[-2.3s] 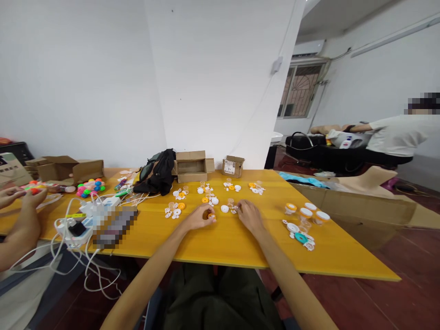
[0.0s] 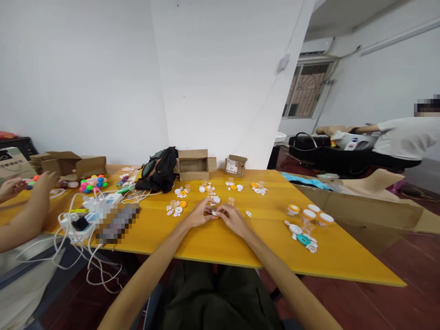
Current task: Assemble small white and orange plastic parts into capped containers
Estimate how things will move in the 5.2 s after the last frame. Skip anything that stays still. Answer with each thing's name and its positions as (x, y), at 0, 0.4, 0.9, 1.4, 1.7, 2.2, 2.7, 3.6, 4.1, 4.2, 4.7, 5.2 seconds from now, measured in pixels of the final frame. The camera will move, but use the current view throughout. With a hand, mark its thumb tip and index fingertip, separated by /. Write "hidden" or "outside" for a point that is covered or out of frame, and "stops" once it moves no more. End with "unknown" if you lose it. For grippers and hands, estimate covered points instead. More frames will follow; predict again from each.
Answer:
right hand: (217, 212)/(216, 217) (216, 216)/(214, 220) (216, 216)/(213, 215) (215, 216)/(211, 214) (217, 215)/(211, 213) (216, 217)/(211, 213) (217, 213)/(215, 207) (216, 215)/(213, 210) (218, 210)/(218, 207) (226, 204)/(224, 203) (233, 210)/(232, 211) (227, 210)/(225, 213)

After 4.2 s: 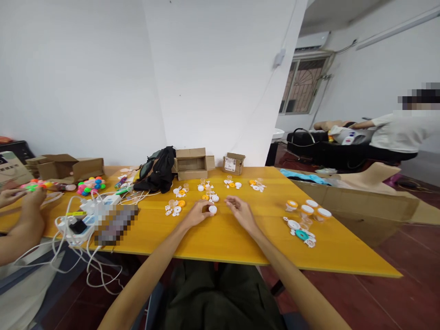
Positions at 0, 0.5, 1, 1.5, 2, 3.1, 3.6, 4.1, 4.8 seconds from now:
small flat white plastic part: hidden (232, 207) (224, 208) (216, 207) stops
left hand: (213, 215)/(215, 209) (212, 214)/(215, 206) (215, 212)/(218, 208) (216, 209)/(216, 210) (214, 206)/(213, 206) (216, 209)/(212, 208) stops
right hand: (224, 202)/(223, 201) (231, 208)/(231, 209) (226, 208)/(224, 211) (218, 209)/(215, 211) (219, 205)/(213, 204) (215, 205)/(212, 203) (215, 206)/(212, 204) (215, 207)/(214, 209) (215, 207)/(214, 209)

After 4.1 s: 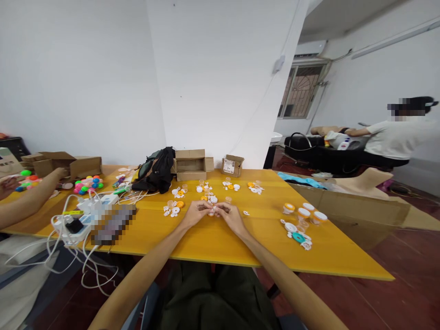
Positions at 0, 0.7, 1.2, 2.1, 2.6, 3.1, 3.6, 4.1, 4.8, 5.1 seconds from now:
small flat white plastic part: (212, 209) (213, 208) (206, 201) (201, 199) (204, 199) (206, 200) (207, 200) stops
small white plastic clip: (246, 213) (246, 213) (236, 209) (216, 203) (206, 199) (209, 200) (209, 199) (210, 201) stops
left hand: (215, 212)/(212, 211) (215, 210)/(213, 208) (209, 202)/(208, 202) (203, 195)/(202, 198) (205, 197)/(205, 202) (207, 199)/(206, 203) (209, 200)/(208, 203) (210, 202)/(208, 205) stops
right hand: (213, 208)/(212, 210) (213, 208)/(213, 210) (232, 203)/(232, 204) (216, 203)/(212, 205) (206, 199)/(202, 200) (208, 198)/(207, 199) (208, 199)/(208, 198) (208, 201)/(207, 202) stops

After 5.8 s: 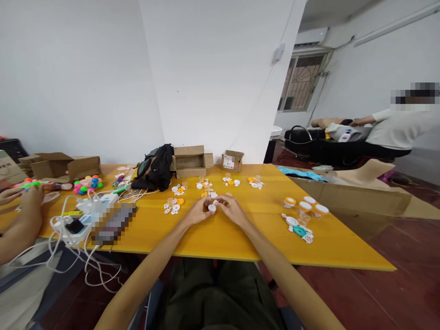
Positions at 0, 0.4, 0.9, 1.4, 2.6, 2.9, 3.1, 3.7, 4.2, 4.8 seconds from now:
small clear container with orange rim: (212, 211) (212, 211) (212, 211) (212, 211) (211, 210) (212, 210) (210, 206) (209, 203) stops
left hand: (215, 212)/(214, 206) (215, 212)/(215, 207) (217, 213)/(215, 208) (216, 212)/(215, 208) (216, 211)/(215, 207) (217, 212)/(215, 206) (215, 209)/(213, 202) (215, 208)/(212, 199) (215, 207)/(213, 200) (212, 202)/(213, 199)

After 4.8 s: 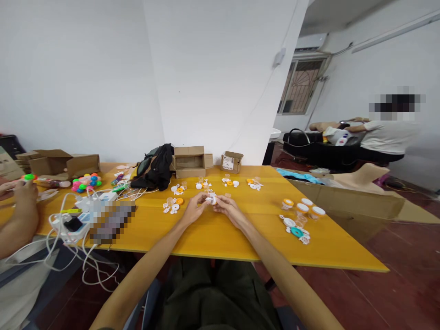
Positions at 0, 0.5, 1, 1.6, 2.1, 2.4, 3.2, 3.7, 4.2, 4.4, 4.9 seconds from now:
right hand: (215, 200)/(211, 201) (214, 202)/(211, 198) (211, 205)/(209, 202) (211, 205)/(209, 204) (212, 205)/(208, 205) (212, 204)/(209, 206) (211, 206)/(210, 203) (214, 200)/(212, 211) (211, 201)/(211, 208) (211, 203)/(211, 202) (210, 204)/(205, 205)

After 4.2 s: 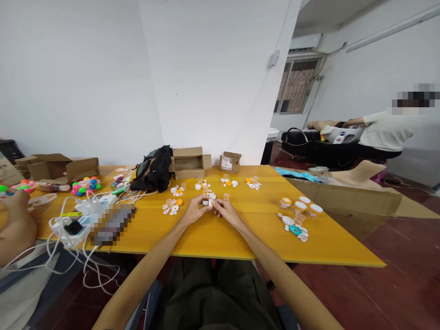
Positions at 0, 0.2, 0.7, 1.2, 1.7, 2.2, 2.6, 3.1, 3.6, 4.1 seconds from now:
right hand: (210, 202)/(210, 209) (210, 203)/(210, 203) (209, 204)/(204, 205) (210, 204)/(207, 201) (210, 199)/(211, 211) (209, 203)/(207, 200) (210, 200)/(210, 210) (210, 201)/(208, 200) (210, 202)/(209, 207) (210, 201)/(208, 207)

